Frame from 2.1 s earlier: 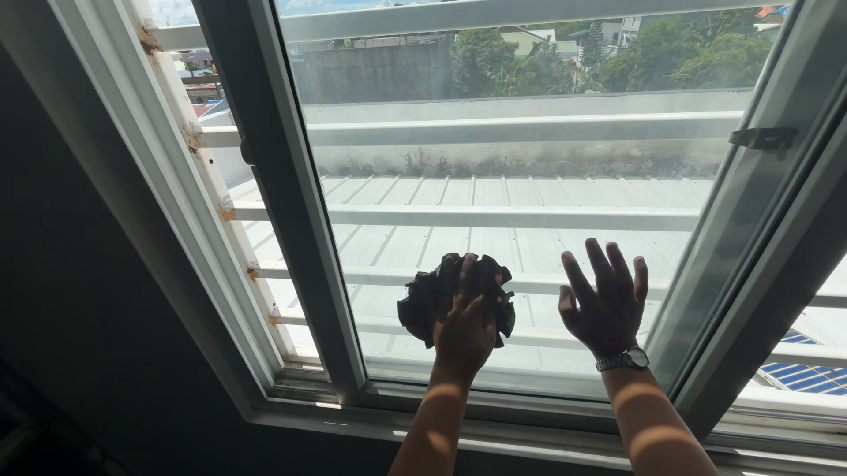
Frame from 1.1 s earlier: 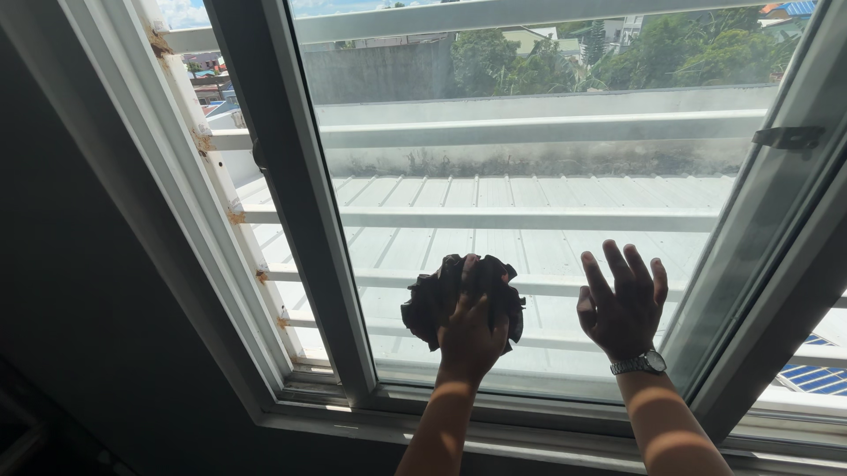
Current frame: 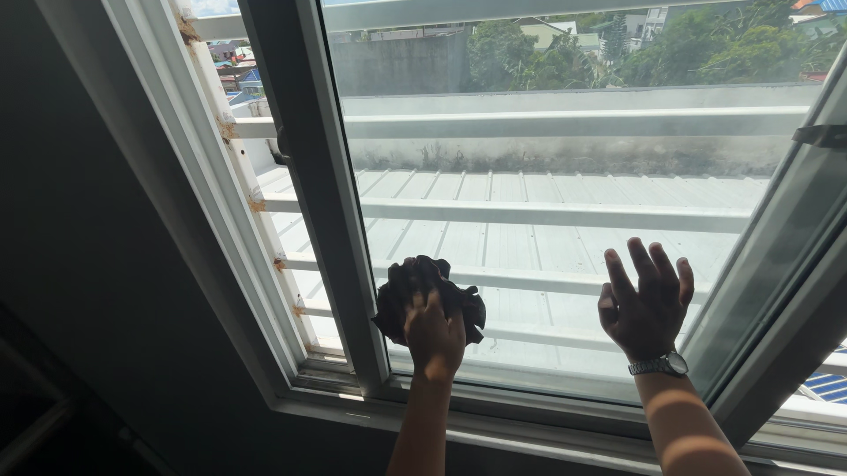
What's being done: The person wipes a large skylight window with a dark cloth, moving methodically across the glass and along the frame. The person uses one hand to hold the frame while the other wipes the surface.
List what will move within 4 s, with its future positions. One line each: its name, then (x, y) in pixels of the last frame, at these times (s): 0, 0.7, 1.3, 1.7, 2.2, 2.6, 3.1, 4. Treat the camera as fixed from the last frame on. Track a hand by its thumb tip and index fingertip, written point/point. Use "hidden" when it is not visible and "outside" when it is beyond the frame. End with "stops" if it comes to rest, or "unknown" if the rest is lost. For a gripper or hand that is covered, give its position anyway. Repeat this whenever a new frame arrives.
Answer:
dark cloth: (429, 303) (415, 292) (456, 325) (483, 351) (523, 352) (538, 342) (516, 321) (470, 352)
left hand: (452, 294)/(432, 276) (441, 285)/(404, 256) (487, 335)/(484, 298) (514, 359)/(525, 324) (561, 366)/(570, 326) (579, 362)/(579, 320) (557, 336)/(547, 301) (503, 350)/(500, 327)

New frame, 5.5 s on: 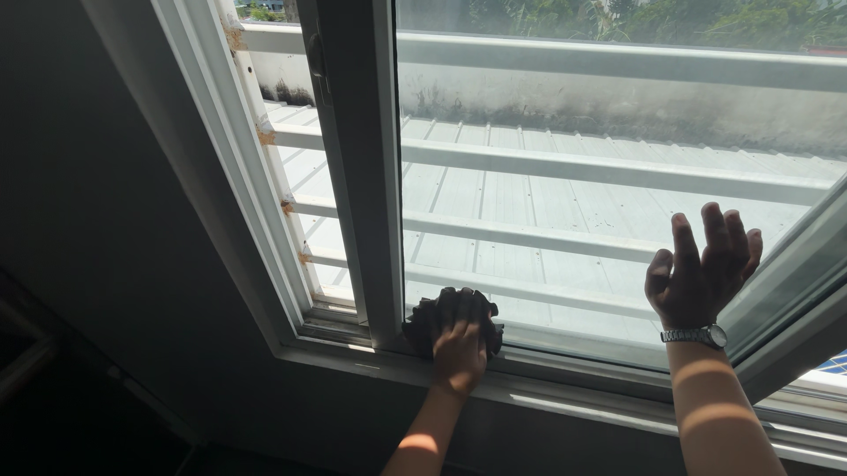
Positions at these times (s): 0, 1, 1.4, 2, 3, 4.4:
dark cloth: (454, 325) (470, 312) (523, 315) (559, 304) (596, 338) (674, 304)
left hand: (481, 336)/(479, 309) (501, 321)/(478, 281) (555, 330)/(555, 289) (594, 319)/(590, 273) (637, 356)/(638, 339) (711, 330)/(748, 294)
right hand: (667, 254)/(674, 218) (667, 253)/(673, 218) (660, 249)/(663, 218) (652, 252)/(654, 221) (707, 334)/(729, 304) (752, 348)/(769, 312)

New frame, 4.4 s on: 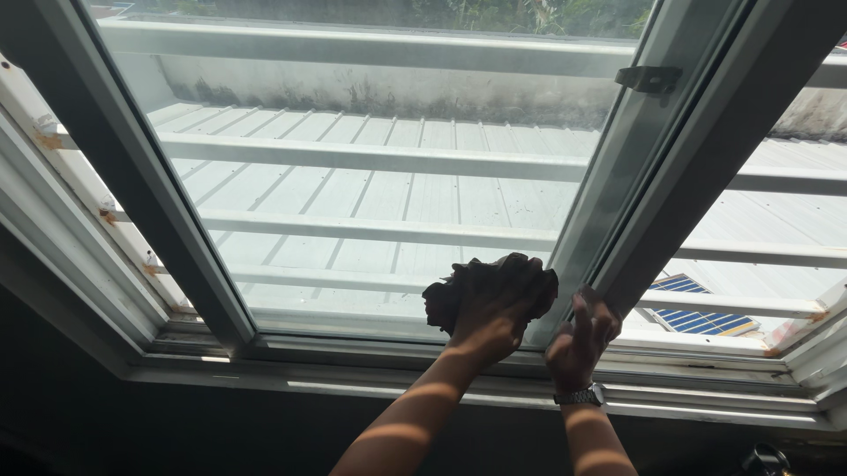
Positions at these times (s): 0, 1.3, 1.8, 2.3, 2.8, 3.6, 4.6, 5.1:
dark cloth: (491, 294) (470, 350) (406, 340) (367, 345) (333, 344) (286, 349) (336, 347) (376, 339)
left hand: (523, 315)/(546, 279) (503, 370)/(520, 344) (431, 351)/(438, 332) (397, 350)/(397, 319) (369, 351)/(355, 315) (321, 353)/(303, 313) (368, 354)/(374, 319) (405, 363)/(414, 319)
right hand: (568, 328)/(576, 294) (532, 330)/(539, 300) (488, 338)/(486, 310) (461, 354)/(468, 321) (464, 355)/(472, 325) (471, 354)/(481, 325) stops

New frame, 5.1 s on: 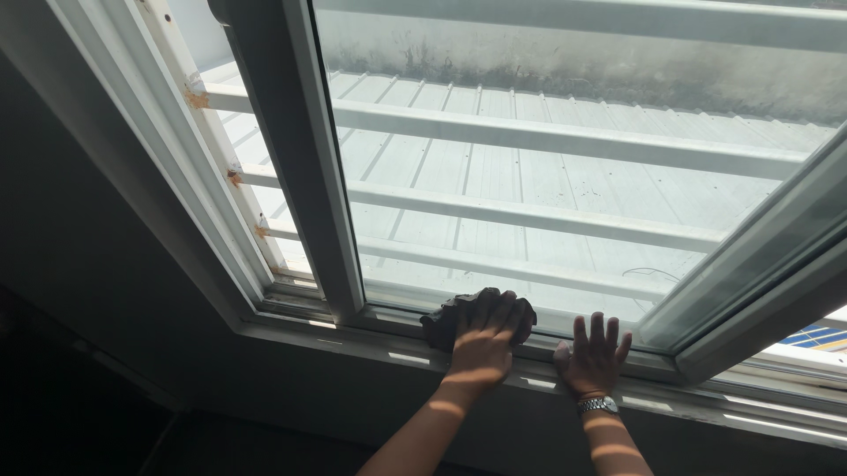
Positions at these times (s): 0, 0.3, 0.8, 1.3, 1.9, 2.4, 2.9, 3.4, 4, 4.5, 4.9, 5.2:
dark cloth: (479, 320) (502, 302) (505, 299) (535, 323) (557, 310) (520, 324) (473, 321) (443, 298) (461, 243) (454, 234) (448, 230) (436, 249)
left hand: (508, 347)/(522, 304) (533, 329)/(546, 290) (541, 331)/(541, 311) (573, 343)/(583, 317) (588, 334)/(598, 294) (547, 339)/(555, 313) (504, 330)/(505, 293) (444, 306)/(441, 270) (368, 292)/(347, 261) (368, 286)/(349, 257) stops
right hand: (562, 344)/(578, 315) (557, 344)/(573, 316) (565, 340)/(586, 313) (611, 320)/(641, 296) (610, 323)/(639, 298) (608, 324)/(637, 298) (611, 321)/(641, 293) (469, 346)/(458, 306) (436, 275)/(465, 245) (443, 266)/(448, 235) (437, 274)/(446, 240) (403, 269)/(427, 240)

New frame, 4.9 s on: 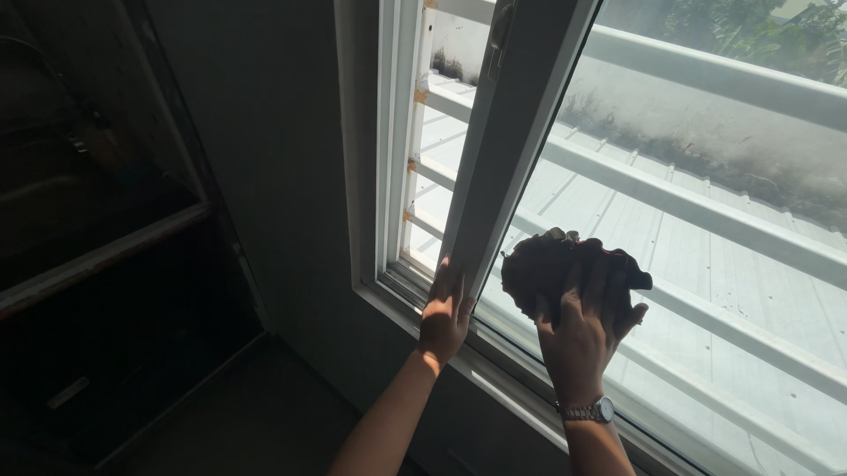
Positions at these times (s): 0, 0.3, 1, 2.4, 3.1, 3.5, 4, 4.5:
dark cloth: (573, 280) (555, 294) (526, 271) (503, 269) (513, 274) (514, 259) (504, 239) (493, 239)
left hand: (471, 298)/(460, 264) (468, 297)/(463, 264) (442, 294)/(445, 262) (443, 308)/(439, 258) (446, 306)/(439, 260) (446, 307)/(440, 259) (443, 300)/(435, 256) (443, 300)/(435, 257)
right hand: (543, 317)/(567, 289) (513, 299)/(549, 281) (500, 270)/(508, 246) (479, 268)/(500, 246) (477, 286)/(475, 264) (483, 271)/(477, 250) (476, 257)/(467, 223) (469, 251)/(466, 209)

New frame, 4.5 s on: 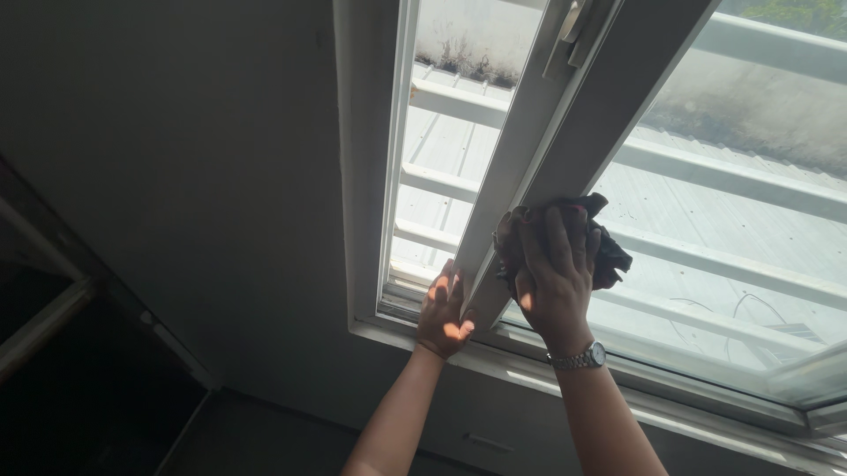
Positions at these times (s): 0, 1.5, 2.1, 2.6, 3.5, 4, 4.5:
dark cloth: (561, 246) (604, 179) (564, 244) (569, 252) (579, 225) (587, 203) (592, 204)
right hand: (528, 264)/(521, 219) (560, 196)/(557, 137) (523, 260)/(515, 226) (536, 265)/(523, 230) (536, 241)/(542, 193) (544, 227)/(547, 176) (544, 222)/(557, 162)

